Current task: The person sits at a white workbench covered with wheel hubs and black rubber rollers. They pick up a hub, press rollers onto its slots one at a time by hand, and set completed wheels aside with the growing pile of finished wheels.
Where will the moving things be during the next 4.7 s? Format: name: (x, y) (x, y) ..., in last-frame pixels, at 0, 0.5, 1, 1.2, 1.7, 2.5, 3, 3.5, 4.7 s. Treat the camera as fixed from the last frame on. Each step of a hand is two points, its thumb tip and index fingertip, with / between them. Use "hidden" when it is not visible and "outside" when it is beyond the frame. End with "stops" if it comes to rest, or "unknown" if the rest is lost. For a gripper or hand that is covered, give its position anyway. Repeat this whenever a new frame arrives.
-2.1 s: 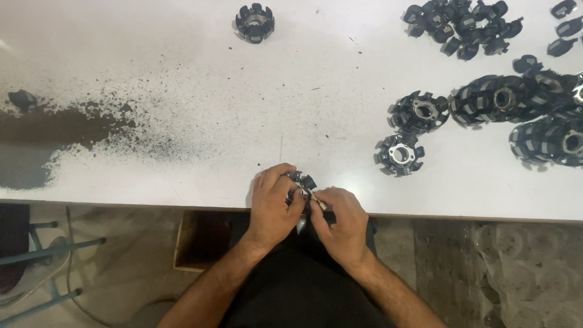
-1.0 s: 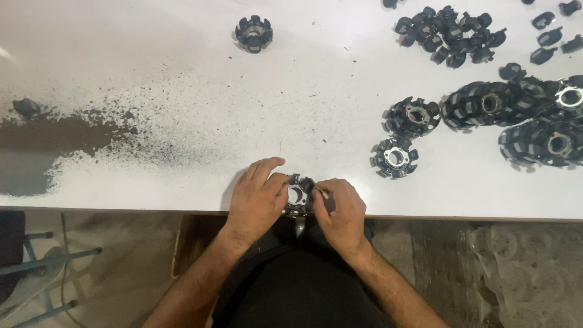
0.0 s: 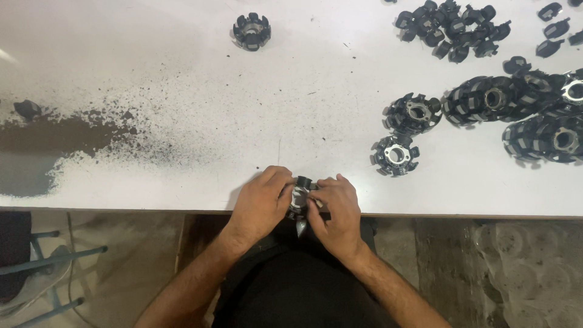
black stator core with metal hub: (300, 197) (298, 198) (300, 197) (300, 196) (301, 194) (352, 163) stops
black stator core with metal hub: (251, 31) (251, 31) (251, 31) (251, 31) (251, 31) (252, 85) (292, 184) stops
small blade with taped handle: (316, 202) (314, 203) (313, 205) (309, 202) (308, 202) (368, 164) (332, 184) (317, 182) (311, 194)
left hand: (290, 189)/(289, 179) (286, 196)/(285, 189) (288, 195)/(286, 188) (289, 195)/(286, 188) (292, 198)/(289, 185) (253, 115)/(262, 76) (307, 201)/(287, 169) (282, 207)/(281, 183) (295, 185)/(289, 186)
right hand: (310, 202)/(313, 194) (308, 203)/(309, 194) (306, 204)/(309, 196) (305, 203)/(308, 196) (305, 206)/(307, 198) (360, 165)/(365, 158) (333, 192)/(339, 187) (311, 184)/(314, 174) (307, 194)/(307, 188)

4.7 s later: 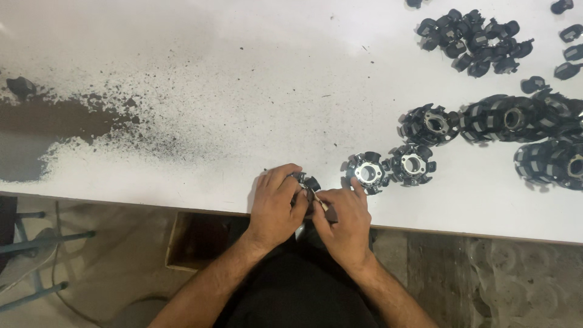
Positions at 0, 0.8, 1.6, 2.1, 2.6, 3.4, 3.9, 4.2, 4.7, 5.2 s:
black stator core with metal hub: (366, 173) (366, 173) (366, 173) (366, 173) (366, 173) (366, 173) (409, 161) (446, 184) (515, 174) (512, 175)
black stator core with metal hub: (302, 191) (300, 195) (303, 200) (305, 200) (306, 200) (308, 201) (371, 172) (383, 148) (470, 102) (485, 92)
black stator core with metal hub: (412, 165) (412, 165) (412, 165) (412, 165) (412, 165) (412, 165) (411, 170) (440, 191) (510, 180) (506, 179)
small blade with taped handle: (322, 204) (329, 203) (320, 209) (320, 207) (319, 207) (359, 210) (399, 201) (421, 195) (456, 187) (461, 183)
left hand: (304, 192)/(298, 193) (298, 193)/(293, 176) (296, 195)/(296, 184) (295, 195)/(296, 187) (294, 199)/(295, 189) (323, 217)/(299, 174) (378, 200)/(383, 151) (396, 176)/(399, 121) (486, 135)/(507, 78) (335, 221)/(345, 183)
right hand: (317, 203)/(318, 198) (324, 201)/(328, 194) (313, 208)/(317, 200) (314, 208)/(317, 200) (313, 208)/(316, 201) (356, 215)/(365, 211) (398, 186)/(416, 169) (425, 200)/(445, 188) (488, 185)/(504, 186) (447, 175)/(456, 172)

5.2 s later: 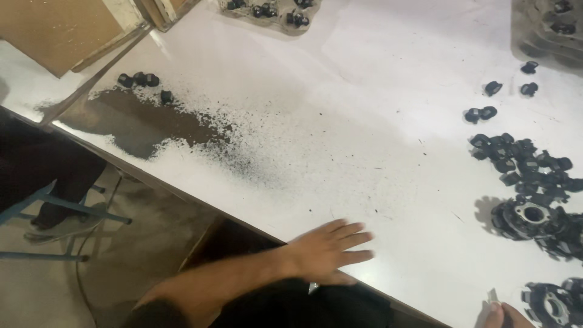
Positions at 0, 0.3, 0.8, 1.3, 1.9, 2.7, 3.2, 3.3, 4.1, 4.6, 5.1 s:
small blade with taped handle: (494, 300) (467, 291) (421, 277) (374, 262) (382, 265) (353, 260) (382, 266) (379, 269) (385, 268) (373, 265) (372, 270)
small black plastic bobbin: (126, 81) (126, 81) hidden hidden (317, 211) (337, 266) (350, 258) (350, 258) (356, 265) (354, 265) (353, 269)
small black plastic bobbin: (167, 97) (167, 97) (167, 97) (324, 200) (344, 227) stops
small black plastic bobbin: (152, 80) (152, 80) (157, 72) (231, 130) (337, 213) stops
small black plastic bobbin: (139, 78) (139, 78) (225, 130) (305, 179) (331, 200) stops
left hand: (356, 284)/(374, 252) (201, 197)/(200, 182) (183, 65)/(175, 60) (328, 215)/(336, 198) (318, 216)/(309, 198) (324, 272)/(330, 262) (333, 281)/(333, 264) (339, 286)/(335, 262) (343, 273)/(355, 259) (343, 272)/(346, 264) (345, 271)/(349, 263)
right hand: (478, 285)/(490, 287) (451, 274)/(459, 278) (320, 242)/(316, 241) (375, 263)/(370, 262) (381, 275)/(389, 270) (329, 276)/(342, 264) (373, 278)/(376, 269) (380, 279)/(386, 271) (384, 280)/(385, 270) (350, 276)/(364, 267) (348, 281)/(362, 276)

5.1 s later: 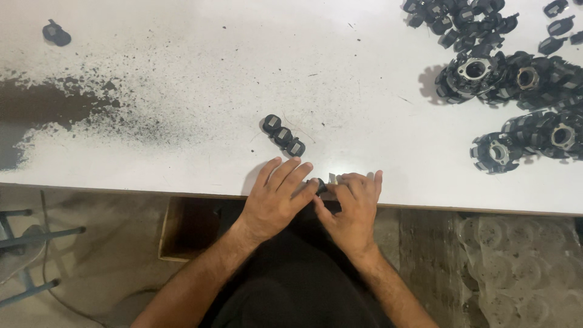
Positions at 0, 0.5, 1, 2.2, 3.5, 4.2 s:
small blade with taped handle: (336, 179) (341, 181) (325, 209) (320, 210) (327, 173) (324, 176)
left hand: (310, 192)/(311, 182) (307, 200)/(305, 190) (306, 197)/(307, 190) (305, 198)/(304, 194) (297, 187)/(298, 174) (302, 192)/(301, 184)
right hand: (316, 199)/(328, 189) (324, 201)/(333, 191) (319, 207)/(325, 201) (315, 208)/(320, 205) (311, 196)/(319, 180) (311, 203)/(320, 186)

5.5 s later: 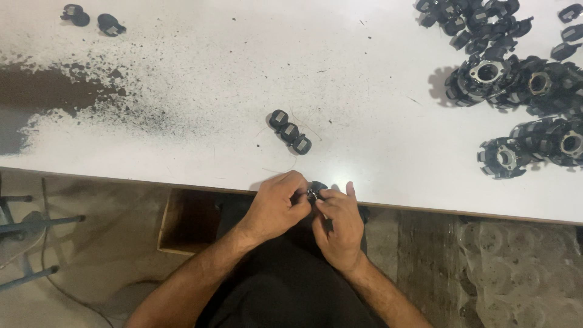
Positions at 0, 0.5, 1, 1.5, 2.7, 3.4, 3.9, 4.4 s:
small blade with taped handle: (320, 202) (353, 184) (312, 161) (321, 165) (320, 170) (310, 197) stops
small black plastic bobbin: (316, 190) (336, 142) stops
small black plastic bobbin: (302, 145) (304, 150) (294, 182) (305, 182) (304, 180) stops
left hand: (305, 197)/(299, 197) (308, 156)/(299, 145) (286, 181)/(291, 172) (299, 191)/(308, 171) (291, 195)/(293, 184) (292, 192)/(291, 183) stops
right hand: (319, 209)/(319, 204) (352, 198)/(348, 191) (300, 199)/(305, 169) (313, 199)/(316, 178) (304, 193)/(316, 180) (305, 200)/(311, 193) stops

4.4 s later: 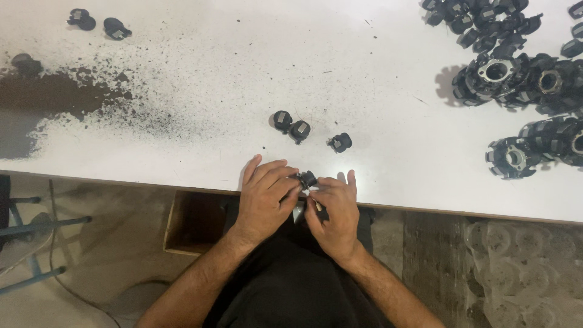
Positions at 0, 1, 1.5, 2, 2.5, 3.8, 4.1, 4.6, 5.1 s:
small blade with taped handle: (314, 201) (331, 171) (319, 170) (320, 171) (331, 175) (323, 195) (349, 179) (318, 169) (317, 172)
small black plastic bobbin: (307, 179) (307, 180) (308, 187) (308, 187) (310, 189) (318, 179) (348, 160) (359, 160) (359, 160)
small black plastic bobbin: (300, 130) (300, 130) (300, 130) (300, 130) (300, 130) (300, 130) (301, 125) (305, 181) (300, 185)
left hand: (297, 189)/(297, 185) (298, 190)/(294, 163) (295, 190)/(295, 183) (298, 196)/(298, 191) (297, 190)/(290, 190) (305, 187)/(301, 185) (312, 139)/(307, 122) (299, 175)/(301, 173) (311, 190)/(309, 176)
right hand: (311, 200)/(314, 197) (321, 195)/(322, 182) (305, 199)/(314, 181) (306, 199)/(314, 181) (317, 201)/(323, 185) (323, 193)/(325, 187) (351, 183)/(350, 176) (306, 193)/(313, 178) (307, 195)/(313, 181)

